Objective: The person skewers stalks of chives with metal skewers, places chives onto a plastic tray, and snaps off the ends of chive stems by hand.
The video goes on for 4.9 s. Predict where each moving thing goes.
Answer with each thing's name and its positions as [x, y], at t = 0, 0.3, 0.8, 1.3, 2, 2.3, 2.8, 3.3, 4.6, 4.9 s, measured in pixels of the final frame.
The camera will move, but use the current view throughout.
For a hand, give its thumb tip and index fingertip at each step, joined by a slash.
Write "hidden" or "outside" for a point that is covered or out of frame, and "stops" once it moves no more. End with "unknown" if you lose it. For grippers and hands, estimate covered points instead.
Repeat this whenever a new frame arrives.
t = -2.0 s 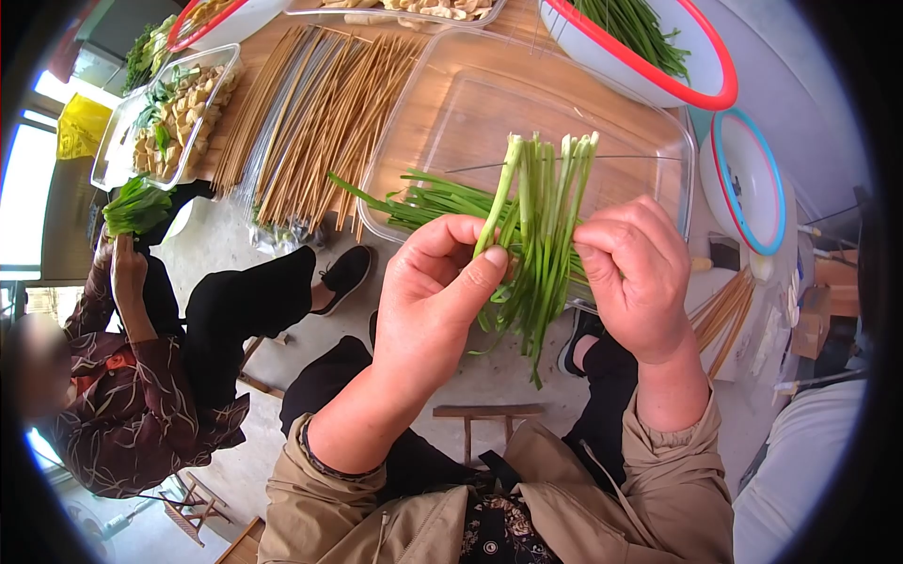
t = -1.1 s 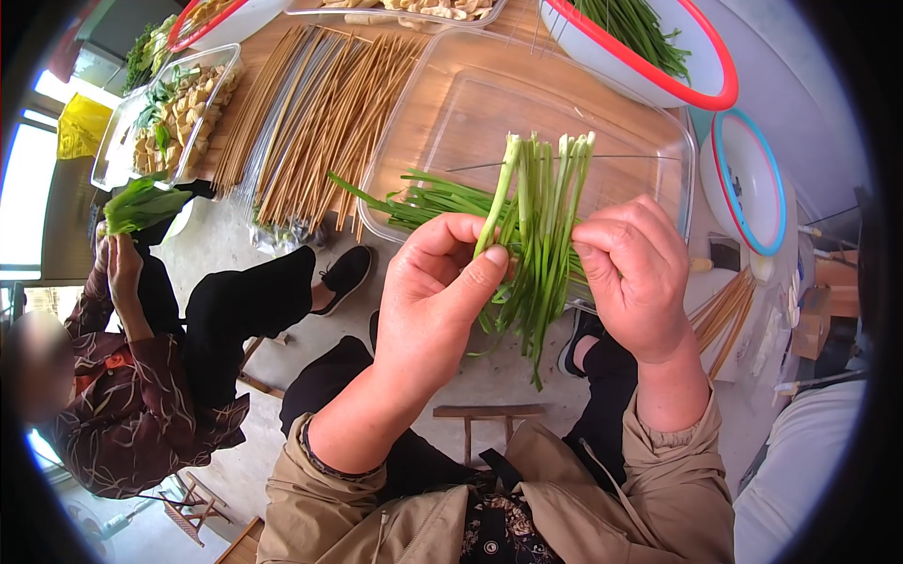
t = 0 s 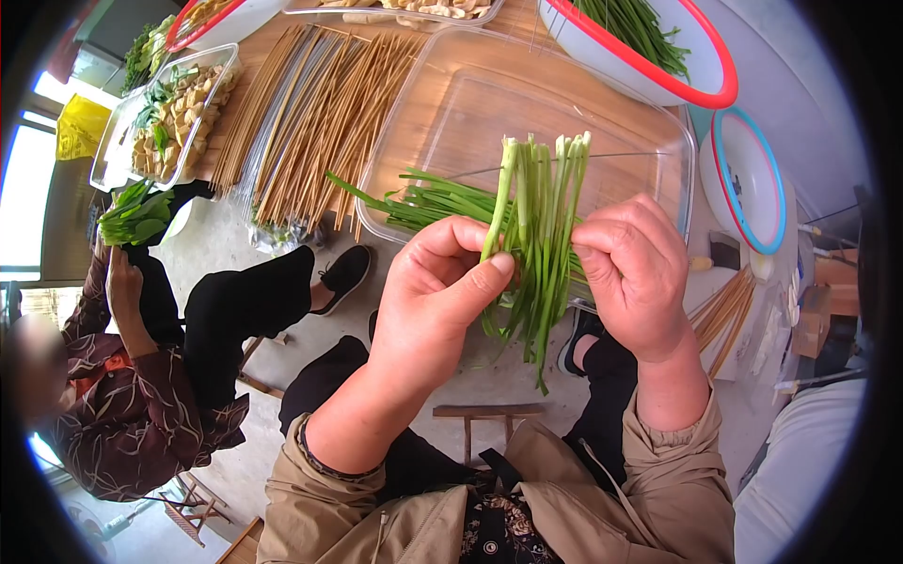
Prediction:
skewered bunch of chives: [539, 235] [534, 235] [544, 233] [546, 237] [542, 239] [523, 246] [508, 286] [564, 293] [574, 278] [579, 276]
thin metal skewer: hidden [570, 243] hidden hidden [592, 241] [596, 234] [622, 252] [660, 267] [639, 279] [638, 278]
left hand: [504, 261]/[503, 251] [509, 258]/[502, 243] [506, 259]/[503, 240] [509, 259]/[509, 245] [518, 267]/[516, 257] [492, 278]/[491, 268] [476, 313]/[474, 300] [530, 312]/[534, 300] [538, 298]/[551, 278] [538, 299]/[553, 278]
right hand: [579, 242]/[588, 236] [577, 241]/[584, 235] [583, 236]/[593, 232] [585, 241]/[593, 236] [583, 244]/[590, 235] [602, 244]/[610, 236] [590, 271]/[597, 272] [614, 288]/[624, 291] [594, 296]/[574, 277] [610, 290]/[595, 273]

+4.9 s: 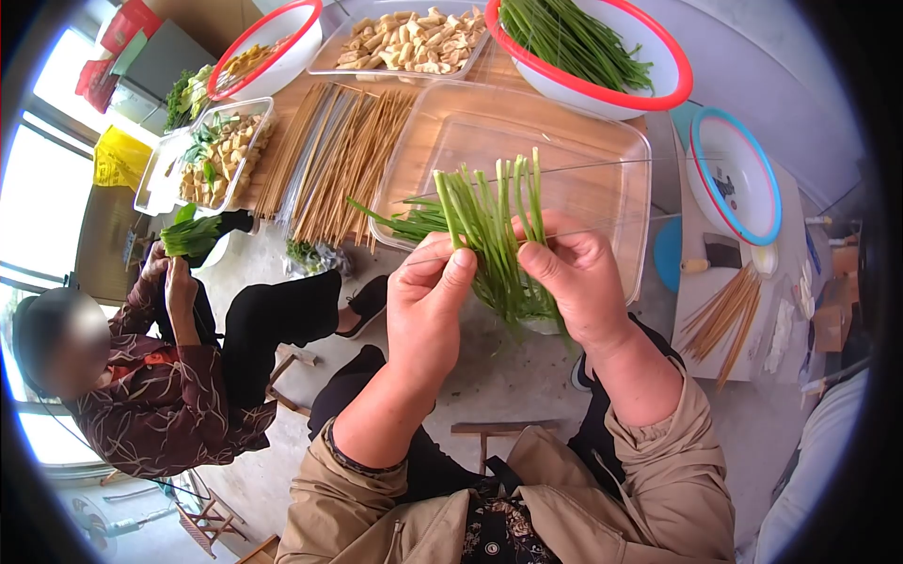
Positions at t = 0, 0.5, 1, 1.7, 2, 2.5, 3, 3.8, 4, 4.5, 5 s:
skewered bunch of chives: [499, 240] [508, 237] [499, 238] [502, 239] [504, 238] [501, 240] [480, 249] [416, 237] [415, 235] [438, 243] [439, 242]
left hand: [471, 258]/[483, 244] [478, 260]/[487, 246] [467, 259]/[478, 245] [467, 255]/[478, 241] [457, 253]/[478, 236] [449, 253]/[473, 233] [452, 248]/[473, 239] [407, 240]/[417, 234] [398, 239]/[409, 232] [429, 249]/[450, 234] [425, 248]/[453, 237]
right hand: [521, 246]/[512, 237] [510, 258]/[506, 241] [534, 242]/[515, 224] [519, 248]/[507, 231] [522, 242]/[509, 231] [519, 242]/[505, 227] [521, 239]/[512, 215] [473, 226]/[464, 211] [496, 216]/[480, 204] [520, 217]/[496, 209] [516, 218]/[494, 209]

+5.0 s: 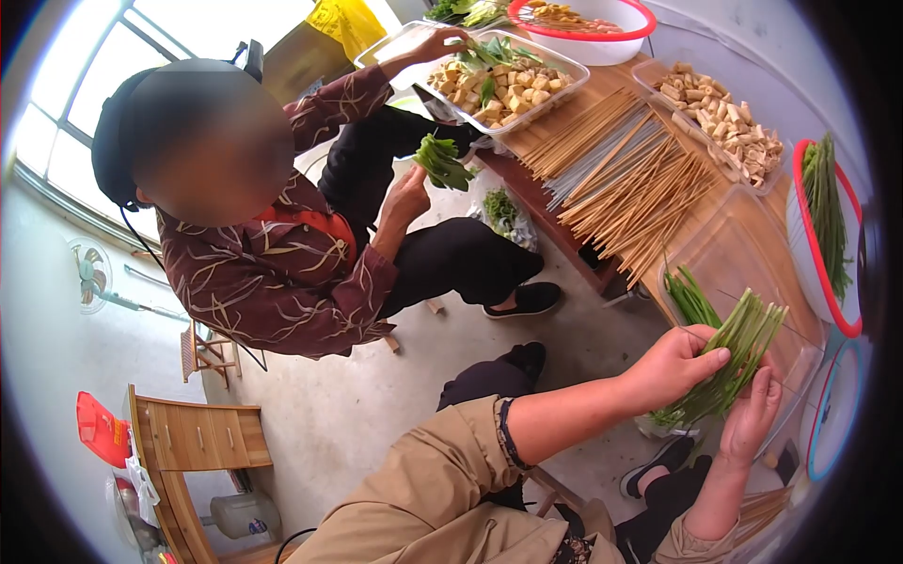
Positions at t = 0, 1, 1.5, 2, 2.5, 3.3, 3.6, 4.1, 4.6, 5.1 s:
skewered bunch of chives: [734, 352] [683, 341] [680, 345] [809, 296] hidden [829, 195] [825, 212] stops
thin metal skewer: hidden [695, 349] [700, 381] [825, 362] hidden hidden hidden hidden hidden hidden
left hand: [729, 352]/[742, 355] [679, 335]/[688, 335] [675, 313]/[689, 324] [660, 277]/[702, 297] [710, 349]/[722, 347] [726, 424]/[740, 390] [713, 442]/[728, 412] [665, 440]/[667, 434] [644, 426]/[641, 421] [653, 431]/[652, 422]
right hand: [768, 367]/[755, 346] [740, 390]/[787, 340] [732, 437]/[730, 406] unknown

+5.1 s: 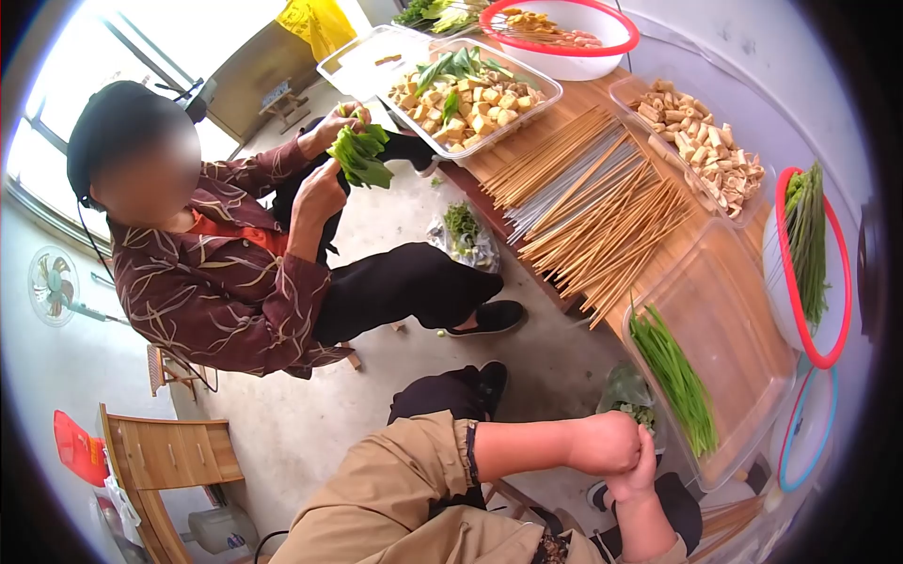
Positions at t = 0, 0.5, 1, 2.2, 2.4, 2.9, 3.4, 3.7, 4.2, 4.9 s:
left hand: [615, 465]/[614, 457] [627, 489]/[622, 481] [623, 492]/[620, 483] [603, 489]/[595, 483] [606, 489]/[598, 485] [618, 493]/[611, 488] [611, 496]/[607, 488] [611, 497]/[606, 487] [611, 495]/[605, 485] [652, 489]/[672, 480]
right hand: [644, 427]/[614, 419] [664, 447]/[630, 437] [648, 415]/[631, 430] [654, 438]/[623, 436] [650, 441]/[617, 439] [636, 442]/[598, 439] [658, 447]/[623, 445] [655, 445]/[620, 444] [655, 444]/[620, 443] [647, 463]/[624, 467]

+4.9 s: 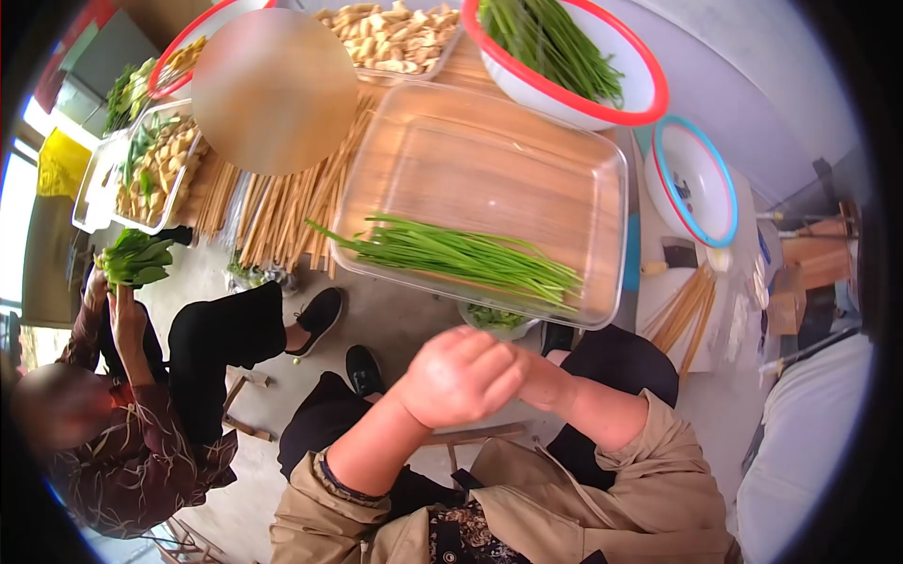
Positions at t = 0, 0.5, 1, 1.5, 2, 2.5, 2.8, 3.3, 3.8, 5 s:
bunch of loose chives: [459, 255] [471, 260] [465, 244] [468, 246] [467, 241] [456, 243] [454, 245] [462, 232] [506, 248] [471, 210]
left hand: [504, 380]/[515, 360] [539, 286]/[565, 246] [533, 263]/[548, 228] [532, 257]/[546, 239] [534, 250]/[549, 234] [541, 261]/[547, 245] [534, 272]/[545, 251] [530, 245]/[544, 231] [643, 260]/[624, 254] [538, 209]/[539, 185]
right hand: [484, 356]/[467, 374] [512, 434]/[510, 422] [530, 420]/[526, 416] [520, 419]/[518, 405] [532, 397]/[530, 391] [573, 324]/[558, 327] [587, 316]/[574, 322] [646, 304]/[636, 309] [643, 330]/[628, 334] [631, 334]/[613, 316]

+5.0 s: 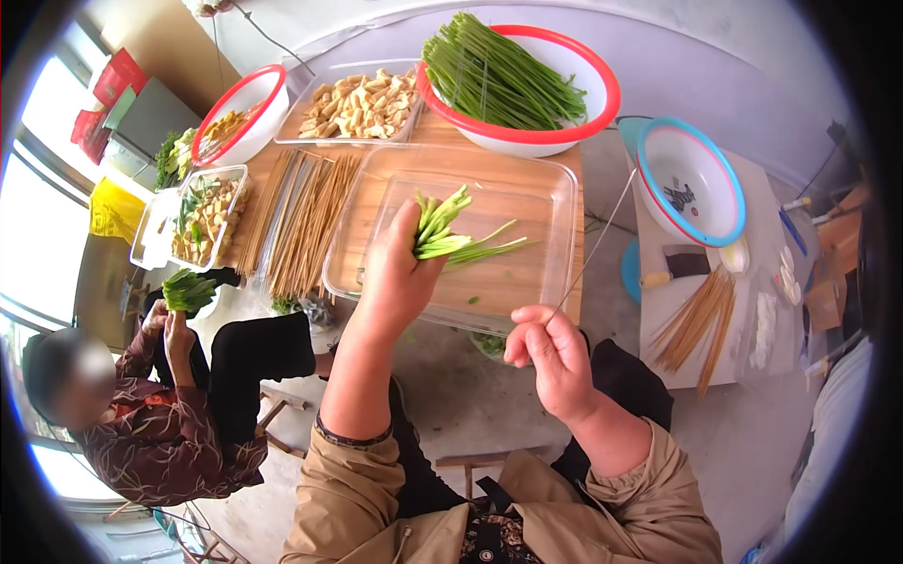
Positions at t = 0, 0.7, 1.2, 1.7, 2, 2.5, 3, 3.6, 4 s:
bunch of loose chives: [420, 243] [393, 300] [244, 295] [351, 331] [325, 330] [322, 331] [319, 316] [326, 313] [364, 329]
thin metal skewer: [595, 245] [510, 221] [529, 138] [452, 258] [411, 321] [406, 314] [405, 318] [408, 314] [449, 296]
few chive stalks: hidden [490, 259] [471, 216] [449, 229] stops
left hand: [436, 234]/[434, 215] [433, 286]/[433, 283] [240, 256]/[258, 256] [347, 298]/[361, 291] [324, 299]/[336, 295] [328, 309]/[346, 309] [320, 305]/[349, 308] [326, 307]/[361, 307] [335, 288]/[354, 286]
right hand: [532, 331]/[515, 316] [469, 298]/[465, 276] [529, 202]/[523, 192] [447, 315]/[426, 292] [419, 339]/[398, 323] [397, 338]/[387, 326] [399, 328]/[387, 320] [418, 319]/[395, 304] [417, 311]/[408, 288]

